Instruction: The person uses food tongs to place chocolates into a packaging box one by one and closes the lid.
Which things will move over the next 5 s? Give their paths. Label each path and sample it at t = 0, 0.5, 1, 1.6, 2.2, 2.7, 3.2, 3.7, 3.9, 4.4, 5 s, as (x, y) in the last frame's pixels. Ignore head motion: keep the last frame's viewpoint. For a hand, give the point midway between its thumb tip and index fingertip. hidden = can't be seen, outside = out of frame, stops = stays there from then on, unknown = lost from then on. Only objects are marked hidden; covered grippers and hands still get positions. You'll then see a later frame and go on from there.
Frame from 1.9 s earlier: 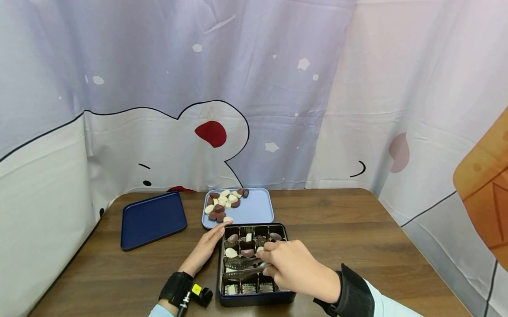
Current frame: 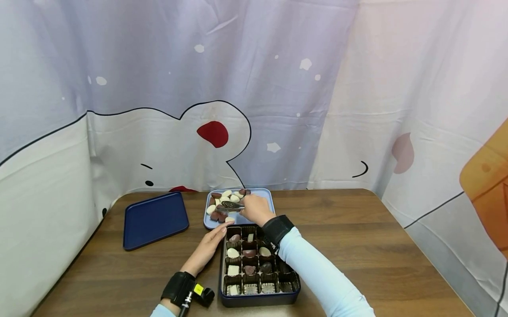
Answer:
metal food tongs: (237, 207) (240, 204) (251, 204) (267, 217) (275, 261) (279, 274) (278, 272) (271, 237) (267, 218) (259, 196) (249, 199)
brown chocolate piece: hidden hidden (231, 205) (240, 216) (249, 264) (252, 280) (251, 289) stops
right hand: (241, 212) (243, 208) (257, 209) (275, 218) (285, 262) (288, 273) (286, 271) (277, 237) (273, 219) (264, 198) (253, 203)

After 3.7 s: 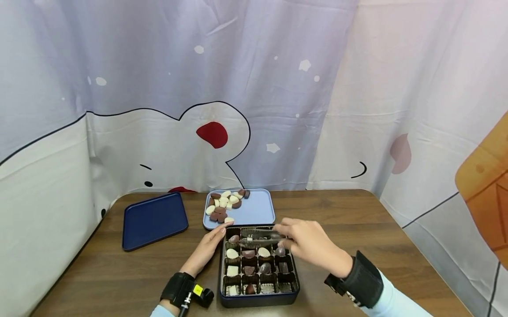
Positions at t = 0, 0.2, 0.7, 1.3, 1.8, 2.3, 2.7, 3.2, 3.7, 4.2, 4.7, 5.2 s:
metal food tongs: (271, 237) (267, 218) (259, 196) (249, 199) (248, 200) (249, 199) (253, 198) (266, 209) (285, 244) (297, 272) (297, 266) (279, 218)
oval white chocolate: hidden hidden hidden hidden hidden (237, 196) (241, 194) (248, 203) (261, 240) (271, 273) (267, 288) (267, 288)
right hand: (277, 238) (273, 220) (263, 199) (252, 203) (253, 205) (254, 204) (256, 202) (270, 212) (289, 246) (301, 275) (300, 267) (284, 221)

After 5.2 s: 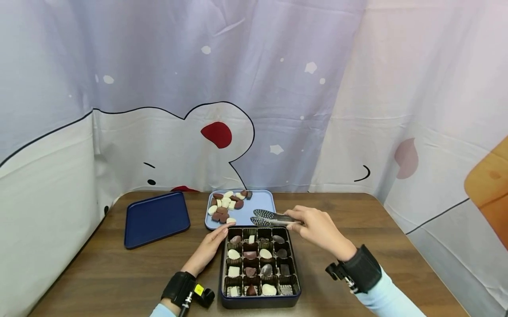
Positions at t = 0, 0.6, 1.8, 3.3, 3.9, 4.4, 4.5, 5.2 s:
metal food tongs: (282, 219) (264, 207) (258, 207) (316, 263) (320, 272) (315, 243) (315, 235) (314, 203)
brown chocolate piece: (239, 204) (239, 204) (242, 205) (286, 266) (287, 287) stops
right hand: (287, 222) (269, 215) (265, 212) (326, 266) (328, 276) (320, 247) (320, 239) (322, 212)

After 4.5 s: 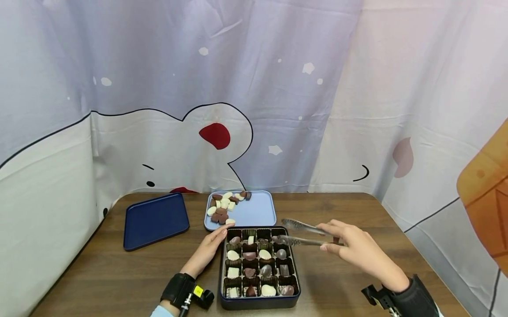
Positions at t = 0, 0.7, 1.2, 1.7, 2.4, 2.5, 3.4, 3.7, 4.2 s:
metal food tongs: (314, 235) (312, 203) (305, 215) (306, 215) (308, 219) stops
dark blue box lid: (156, 221) (156, 221) (156, 221) (156, 221) (156, 221) (156, 221) (155, 228) (163, 216) (189, 215)
right hand: (318, 239) (321, 212) (312, 223) (313, 222) (288, 226) (286, 229) (283, 235) (283, 234) (286, 230)

